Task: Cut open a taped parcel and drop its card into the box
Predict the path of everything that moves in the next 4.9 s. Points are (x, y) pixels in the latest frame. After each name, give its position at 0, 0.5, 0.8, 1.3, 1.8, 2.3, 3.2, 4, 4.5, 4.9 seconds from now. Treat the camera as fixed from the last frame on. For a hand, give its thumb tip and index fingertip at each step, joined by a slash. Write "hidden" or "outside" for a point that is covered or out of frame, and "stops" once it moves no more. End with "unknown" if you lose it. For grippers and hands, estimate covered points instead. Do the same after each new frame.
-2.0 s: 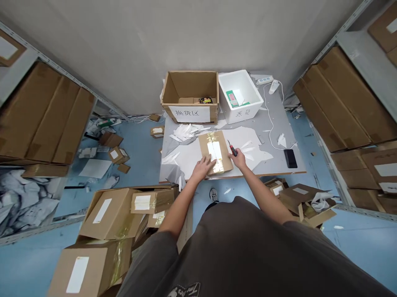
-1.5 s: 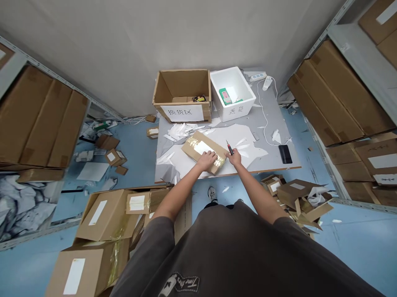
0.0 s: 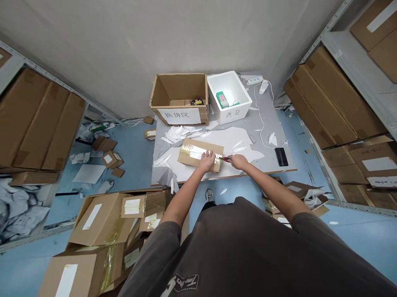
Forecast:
red and black utility knife: (226, 159) (227, 162) (228, 170) (234, 160) (231, 164) (231, 159) (233, 159) (230, 157) (232, 155) (239, 160)
left hand: (214, 173)/(216, 156) (213, 173)/(216, 156) (214, 173)/(215, 156) (211, 159)/(215, 149) (212, 157)/(217, 146) (215, 158)/(215, 151) stops
right hand: (228, 161)/(229, 162) (227, 163)/(229, 167) (225, 167)/(226, 171) (233, 160)/(233, 162) (232, 164)/(230, 163) (232, 162)/(231, 158) (233, 162)/(232, 158) (232, 160)/(231, 157) (232, 158)/(230, 155) (236, 161)/(236, 158)

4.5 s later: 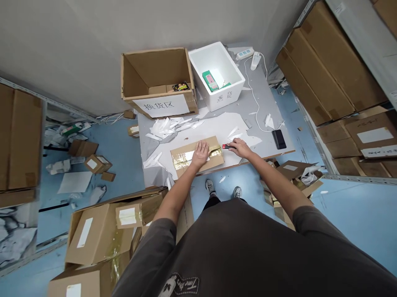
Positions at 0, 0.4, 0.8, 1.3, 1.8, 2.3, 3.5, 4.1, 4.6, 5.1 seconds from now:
small taped cardboard parcel: (197, 157) (197, 156) (196, 159) (201, 152) (202, 150) (195, 152) (187, 156) (192, 154) (194, 151) (194, 151)
red and black utility knife: (228, 147) (236, 152) (217, 161) (213, 135) (219, 153) (194, 157) (205, 164) (184, 135) (186, 137) (197, 149)
left hand: (210, 153)/(209, 144) (210, 152)/(209, 144) (188, 158)/(184, 147) (202, 171)/(191, 159) (207, 175)/(196, 158) (197, 178)/(186, 165) (178, 168)/(174, 165) (181, 145)/(176, 136) stops
right hand: (229, 150)/(226, 147) (234, 153)/(233, 149) (214, 162)/(218, 156) (211, 137)/(214, 137) (210, 160)/(217, 159) (192, 162)/(197, 162) (197, 161)/(202, 162) (182, 141)/(183, 133) (186, 145)/(183, 135) (192, 154)/(193, 148)

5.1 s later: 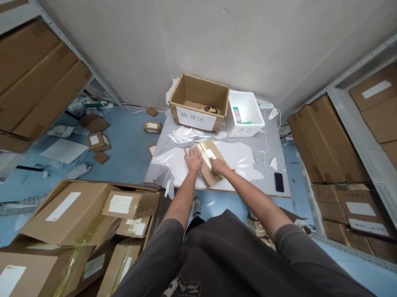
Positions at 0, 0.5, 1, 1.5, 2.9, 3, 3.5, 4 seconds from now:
small taped cardboard parcel: (207, 163) (212, 161) (212, 162) (212, 162) (212, 163) (212, 164) (210, 172) (210, 171)
red and black utility knife: (212, 162) (224, 178) (234, 180) (240, 177) (236, 189) (238, 188) (243, 181) (241, 177)
left hand: (200, 153)/(196, 146) (199, 153)/(196, 146) (201, 155)/(196, 146) (209, 180)/(220, 170) (217, 180)/(225, 167) (218, 183)/(225, 168) (221, 174)/(226, 161) (223, 171)/(224, 162)
right hand: (206, 165)/(207, 159) (226, 188)/(222, 178) (236, 187)/(232, 176) (241, 177)/(239, 169) (233, 182)/(229, 182) (235, 183)/(231, 182) (246, 176)/(241, 173) (241, 179)/(239, 175)

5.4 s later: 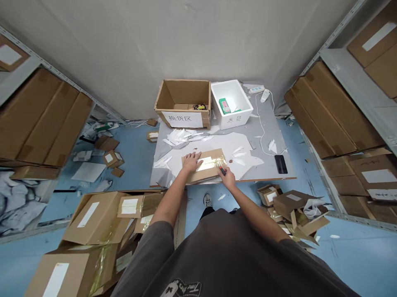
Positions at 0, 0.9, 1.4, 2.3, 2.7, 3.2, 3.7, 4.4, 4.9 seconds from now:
small taped cardboard parcel: (205, 165) (215, 163) (202, 160) (202, 161) stops
red and black utility knife: (222, 171) (230, 172) (222, 151) (229, 163) (232, 164) (236, 174) (240, 172) (235, 168) (234, 164)
left hand: (202, 160)/(200, 153) (209, 175)/(217, 172) (208, 177)/(211, 161) (216, 177)/(217, 161) (217, 177)/(218, 160) (216, 177)/(217, 161) (217, 162)/(217, 154) (218, 161)/(220, 154) (219, 163)/(220, 157)
right hand: (219, 172)/(222, 172) (224, 174)/(231, 174) (218, 157)/(223, 153) (231, 164)/(229, 164) (231, 166)/(230, 166) (229, 171)/(228, 171) (235, 171)/(236, 172) (234, 168)/(233, 167) (233, 166)/(233, 163)

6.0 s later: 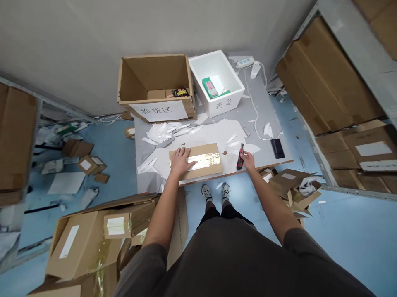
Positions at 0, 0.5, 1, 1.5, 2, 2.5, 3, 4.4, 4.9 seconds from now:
small taped cardboard parcel: (195, 162) (199, 161) (190, 159) (182, 154) (174, 158) (182, 156) (178, 163) (173, 164) (174, 164)
translucent white wrapping sheet: hidden hidden hidden hidden hidden hidden (188, 155) (180, 155) (181, 159)
left hand: (195, 161)/(190, 149) (199, 163)/(187, 155) (188, 173)/(179, 165) (184, 169)/(169, 163) (157, 172)/(146, 162) (170, 168)/(173, 168) (184, 194)/(180, 183) (174, 193)/(173, 192) (175, 192)/(174, 190)
right hand: (240, 152)/(242, 153) (233, 160)/(233, 155) (196, 170)/(198, 158) (190, 168)/(192, 160) (183, 172)/(191, 163) (204, 157)/(207, 150) (201, 159)/(200, 157) (184, 165)/(183, 164) unknown

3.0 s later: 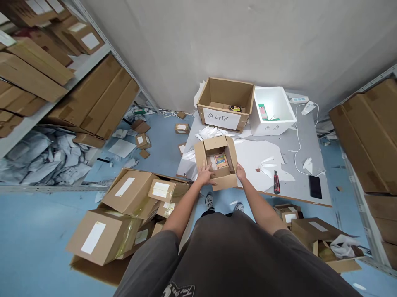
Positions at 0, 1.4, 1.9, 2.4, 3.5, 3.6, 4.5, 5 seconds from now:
small taped cardboard parcel: (216, 160) (213, 159) (215, 160) (216, 160) (208, 157) stops
colourful orange card: (220, 161) (220, 161) hidden hidden (250, 168) (244, 171) (237, 164) (239, 165)
translucent white wrapping sheet: (228, 157) (222, 155) (219, 158) (216, 161) (258, 160) (250, 164) (242, 161) (265, 167)
left hand: (216, 186)/(215, 176) (208, 183)/(207, 181) (209, 182)/(208, 180) (209, 183)/(209, 181) (217, 183)/(222, 179) (235, 191)/(239, 190) (237, 178)/(238, 171) (238, 177)/(237, 169)
right hand: (239, 164)/(236, 162) (224, 162)/(223, 162) unknown

